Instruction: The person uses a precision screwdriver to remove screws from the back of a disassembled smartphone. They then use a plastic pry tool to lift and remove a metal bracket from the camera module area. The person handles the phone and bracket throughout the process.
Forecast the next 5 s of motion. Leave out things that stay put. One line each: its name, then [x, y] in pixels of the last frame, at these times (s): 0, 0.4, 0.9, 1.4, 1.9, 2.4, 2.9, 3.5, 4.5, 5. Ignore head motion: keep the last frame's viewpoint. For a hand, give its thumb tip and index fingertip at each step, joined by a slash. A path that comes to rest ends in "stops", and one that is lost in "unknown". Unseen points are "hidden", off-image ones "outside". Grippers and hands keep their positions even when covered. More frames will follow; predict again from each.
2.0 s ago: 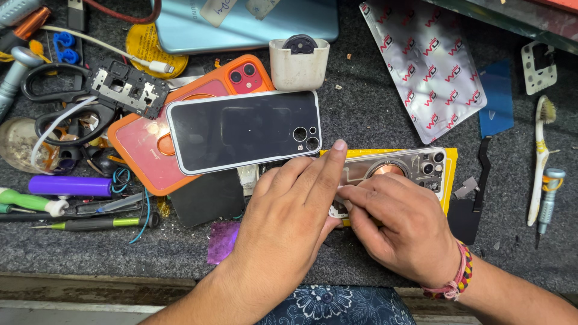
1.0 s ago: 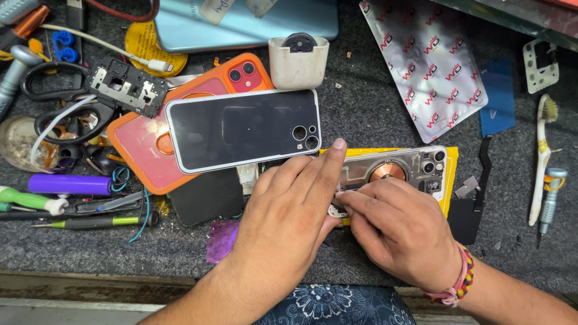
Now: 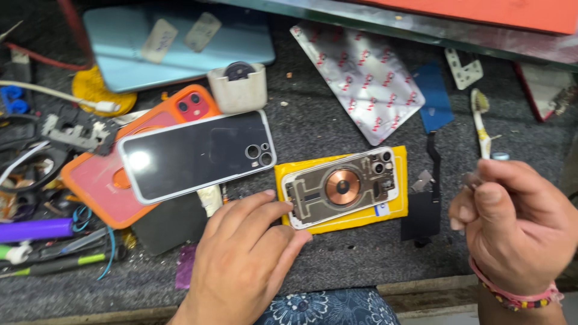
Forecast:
small gray metal bracket: [471, 181] [425, 184] [424, 192] [402, 198] [403, 206] hidden hidden hidden hidden hidden
left hand: [306, 242]/[291, 230] [338, 246]/[340, 208] [347, 246]/[352, 201] [343, 242]/[352, 202] [344, 243]/[352, 200] [343, 242]/[351, 201] [341, 242]/[351, 199] stops
right hand: [478, 189]/[474, 173] [439, 189]/[434, 173] [430, 202]/[434, 191] [412, 215]/[413, 200] [409, 220]/[412, 202] [392, 206]/[385, 182] [390, 194]/[387, 180] [390, 193]/[384, 181] [390, 188]/[393, 180] [394, 191]/[397, 183]

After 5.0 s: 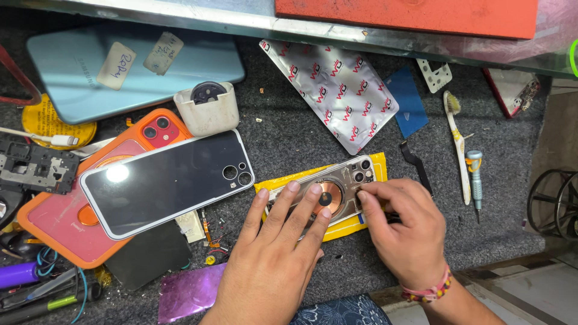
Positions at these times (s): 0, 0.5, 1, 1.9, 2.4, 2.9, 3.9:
small gray metal bracket: hidden [382, 215] [364, 194] hidden hidden hidden hidden
right hand: [369, 196]/[371, 188] [396, 226]/[399, 210] [375, 214]/[375, 201] [370, 214]/[356, 192] [371, 214]/[357, 195] [374, 213]/[355, 192] [374, 211]/[359, 191]

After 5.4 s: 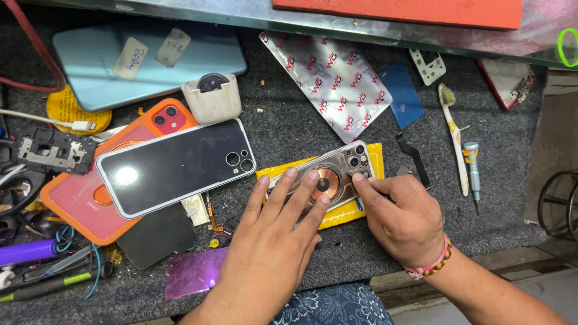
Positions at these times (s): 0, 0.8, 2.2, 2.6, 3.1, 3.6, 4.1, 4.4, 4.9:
small gray metal bracket: hidden [367, 174] [361, 173] [363, 172] [364, 171] [360, 173] [353, 176] [361, 172] [358, 173]
right hand: [371, 197]/[357, 176] [377, 181]/[373, 169] [369, 181]/[366, 167] stops

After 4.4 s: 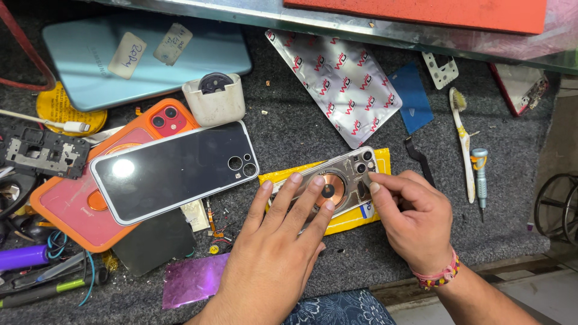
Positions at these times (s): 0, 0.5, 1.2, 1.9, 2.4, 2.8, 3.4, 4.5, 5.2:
right hand: [375, 187]/[371, 175] [373, 189]/[369, 176] [370, 190]/[367, 177] [377, 191]/[374, 181] [374, 190]/[369, 179] [366, 199]/[365, 183] [368, 194]/[368, 177] stops

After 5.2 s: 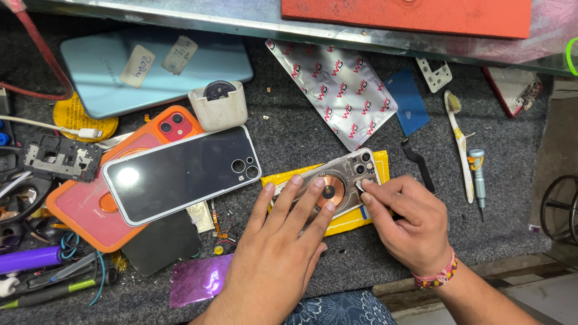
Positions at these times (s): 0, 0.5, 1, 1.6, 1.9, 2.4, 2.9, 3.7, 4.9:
right hand: [367, 196]/[365, 181] [369, 194]/[368, 179] [370, 195]/[370, 179] [375, 196]/[373, 186] [408, 197]/[402, 192] [369, 193]/[368, 181] [366, 193]/[365, 181] [369, 191]/[366, 181] [363, 207]/[365, 192]

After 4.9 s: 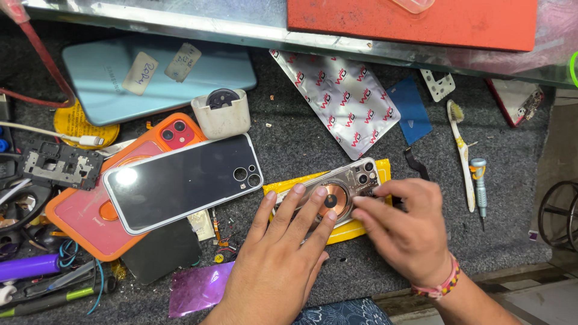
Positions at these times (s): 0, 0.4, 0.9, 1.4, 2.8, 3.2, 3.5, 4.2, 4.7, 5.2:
right hand: [363, 214]/[366, 199] [350, 205]/[347, 176] [361, 198]/[352, 183] [361, 194]/[352, 177] [354, 184]/[353, 172] [355, 184]/[354, 172] [353, 184]/[355, 173] [356, 190]/[352, 175] [355, 198]/[350, 183] [358, 195]/[371, 192]

